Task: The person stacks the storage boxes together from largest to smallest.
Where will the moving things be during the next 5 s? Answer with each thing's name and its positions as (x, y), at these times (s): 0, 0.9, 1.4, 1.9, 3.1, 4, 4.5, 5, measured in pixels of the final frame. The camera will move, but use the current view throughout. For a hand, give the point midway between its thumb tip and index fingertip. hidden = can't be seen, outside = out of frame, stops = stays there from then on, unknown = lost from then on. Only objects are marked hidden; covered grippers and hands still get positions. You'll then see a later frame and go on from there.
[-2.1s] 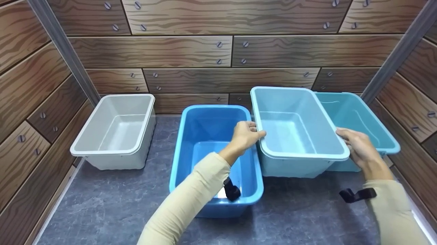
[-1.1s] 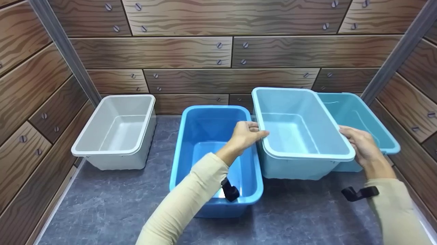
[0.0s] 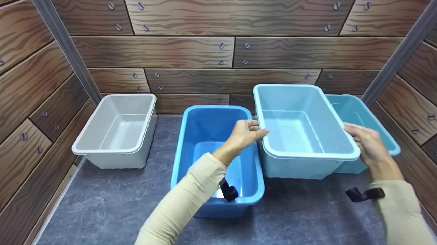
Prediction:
light blue storage box: (302, 129) (308, 127) (310, 127) (312, 125) (314, 124) (312, 122) (311, 122) (307, 123)
left hand: (271, 131) (275, 127) (275, 127) (276, 126) (276, 123) (272, 119) (270, 119) (266, 121)
right hand: (345, 129) (351, 126) (354, 126) (357, 124) (363, 123) (361, 121) (361, 122) (357, 123)

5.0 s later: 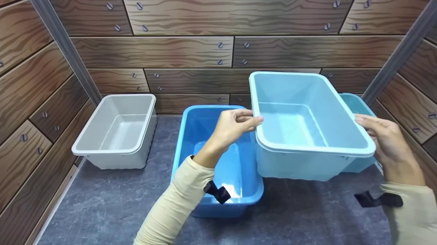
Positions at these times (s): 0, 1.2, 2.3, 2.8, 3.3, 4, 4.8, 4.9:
light blue storage box: (306, 122) (300, 120) (291, 120) (288, 121) (285, 121) (280, 122) (274, 122) (273, 122)
left hand: (266, 120) (259, 120) (250, 120) (247, 120) (243, 120) (239, 120) (233, 121) (233, 121)
right hand: (357, 122) (350, 122) (343, 123) (340, 123) (336, 123) (331, 123) (325, 124) (324, 124)

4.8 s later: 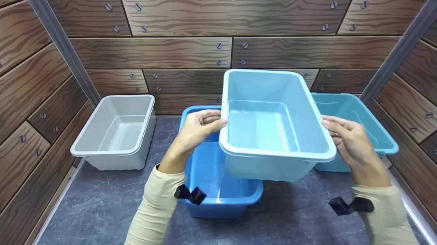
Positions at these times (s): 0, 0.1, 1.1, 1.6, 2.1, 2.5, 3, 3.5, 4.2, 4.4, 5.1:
light blue storage box: (272, 122) (272, 122) (265, 122) (261, 122) (257, 123) (256, 122) (254, 122) (249, 124) (243, 123) (242, 124) (237, 123)
left hand: (232, 121) (232, 121) (225, 121) (221, 121) (217, 122) (215, 122) (213, 123) (209, 123) (203, 124) (202, 125) (196, 125)
right hand: (323, 124) (323, 124) (317, 124) (313, 124) (309, 124) (307, 124) (305, 123) (300, 124) (295, 125) (293, 125) (288, 124)

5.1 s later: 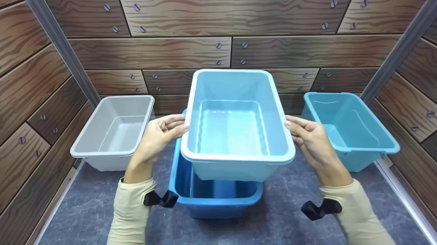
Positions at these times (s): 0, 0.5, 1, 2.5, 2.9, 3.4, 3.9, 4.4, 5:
light blue storage box: (236, 123) (232, 123) (228, 124) (221, 132) (219, 135) (218, 137) (218, 139) stops
left hand: (195, 126) (191, 126) (188, 127) (183, 135) (182, 138) (181, 140) (182, 142) stops
right hand: (288, 124) (285, 123) (279, 124) (270, 131) (268, 134) (267, 136) (267, 137) (265, 139) (263, 141)

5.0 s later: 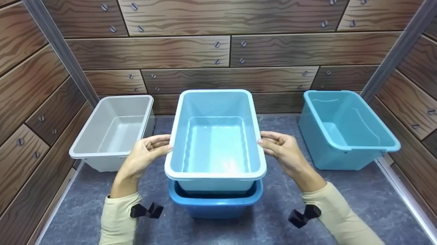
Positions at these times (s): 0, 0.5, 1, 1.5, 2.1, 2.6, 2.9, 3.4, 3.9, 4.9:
light blue storage box: (216, 141) (215, 143) (216, 144) (216, 146) (215, 147) stops
left hand: (181, 146) (181, 147) (182, 149) (182, 151) (182, 152) (183, 152) stops
right hand: (263, 141) (262, 143) (262, 144) (261, 146) (259, 148) stops

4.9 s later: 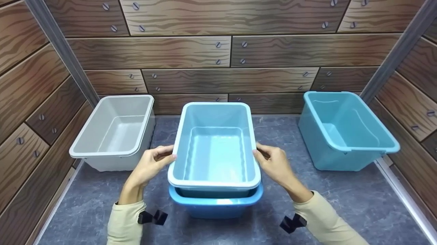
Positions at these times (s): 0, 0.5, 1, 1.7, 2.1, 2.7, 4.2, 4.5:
light blue storage box: (215, 150) (215, 150) (215, 151) (215, 152) (216, 152) (216, 153) (225, 146) (229, 144)
dark blue storage box: (216, 204) (216, 204) (216, 204) (216, 204) (216, 204) (216, 204) (226, 196) (230, 193)
left hand: (185, 154) (185, 154) (185, 156) (185, 157) (186, 159) (185, 159) (194, 153) (198, 151)
right hand: (258, 149) (258, 149) (258, 150) (258, 152) (258, 152) (259, 153) (269, 150) (272, 147)

